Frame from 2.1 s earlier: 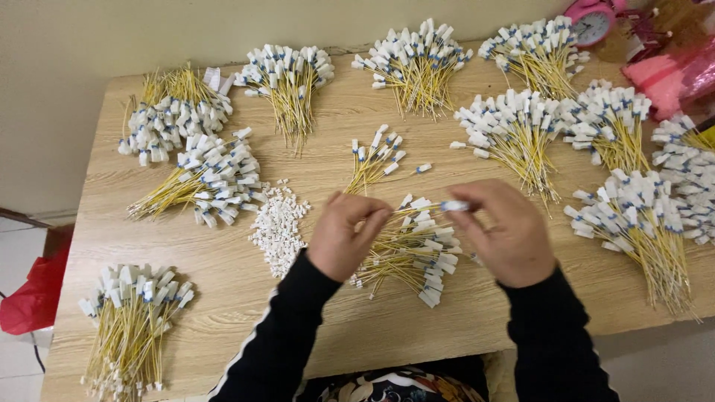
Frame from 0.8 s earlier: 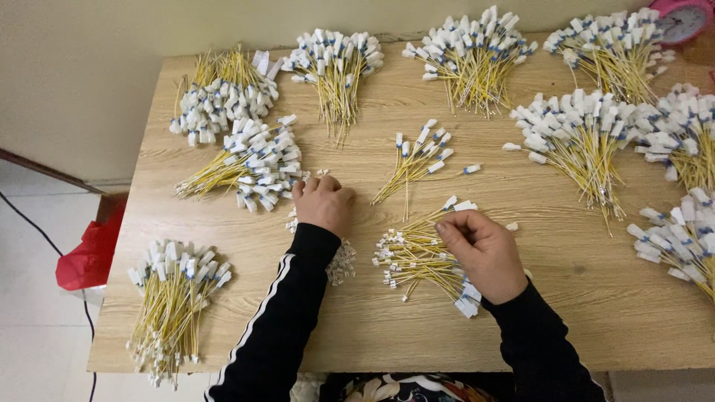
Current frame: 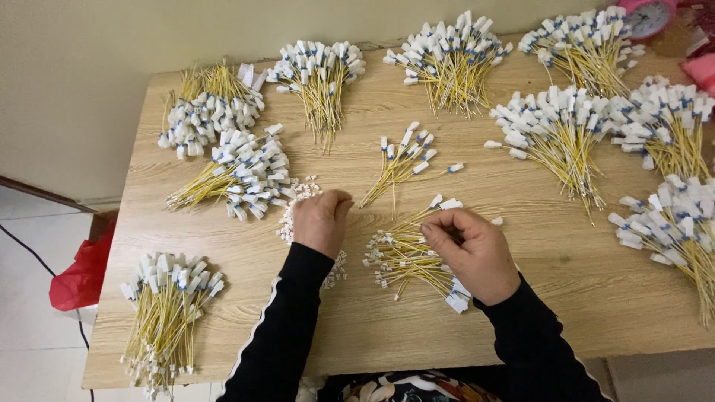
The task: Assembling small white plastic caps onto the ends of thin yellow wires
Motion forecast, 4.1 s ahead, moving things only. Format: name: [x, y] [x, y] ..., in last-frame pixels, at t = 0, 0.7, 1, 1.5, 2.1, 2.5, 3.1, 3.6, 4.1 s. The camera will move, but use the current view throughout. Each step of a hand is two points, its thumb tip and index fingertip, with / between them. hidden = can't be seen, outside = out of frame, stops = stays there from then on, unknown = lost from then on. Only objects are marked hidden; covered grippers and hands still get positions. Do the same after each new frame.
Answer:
yellow wire with white and blue connectors: [446, 228] [443, 236] [443, 235] [441, 236] [441, 238] [435, 237] [433, 239] [435, 240] hidden
left hand: [355, 207]/[351, 201] [395, 231]/[395, 217] [392, 230]/[397, 217] [393, 230]/[401, 220] [400, 231]/[405, 224] [394, 231]/[401, 225] [391, 229]/[399, 224] [396, 231]/[403, 225] [392, 236]/[393, 230]
right hand: [424, 230]/[425, 229] [419, 233]/[421, 230] [423, 231]/[422, 229] [419, 231]/[421, 232] [421, 230]/[422, 235] [410, 233]/[408, 232] [411, 233]/[416, 237] [417, 230]/[419, 238] [445, 198]/[443, 183]

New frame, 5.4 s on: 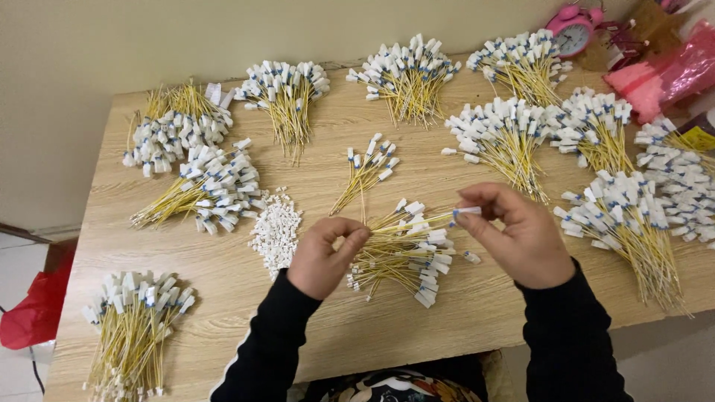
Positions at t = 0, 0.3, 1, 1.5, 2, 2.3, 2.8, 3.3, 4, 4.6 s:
yellow wire with white and blue connectors: [422, 220] [411, 233] [406, 218] [405, 220] [407, 229] [403, 235] [396, 237] stops
left hand: [370, 232]/[373, 233] [383, 242]/[384, 244] [315, 195]/[316, 191] [293, 192]/[285, 190] [359, 213]/[367, 206] [360, 220]/[372, 216] [361, 223]/[372, 222] [358, 221]/[366, 218] stops
right hand: [461, 222]/[459, 198] [398, 236]/[392, 235] [388, 223]/[387, 221] [387, 223]/[386, 222] [386, 230]/[389, 229] [384, 232]/[385, 233] [384, 228]/[384, 233] [375, 230]/[370, 228] [379, 228]/[383, 231] [387, 225]/[388, 231]

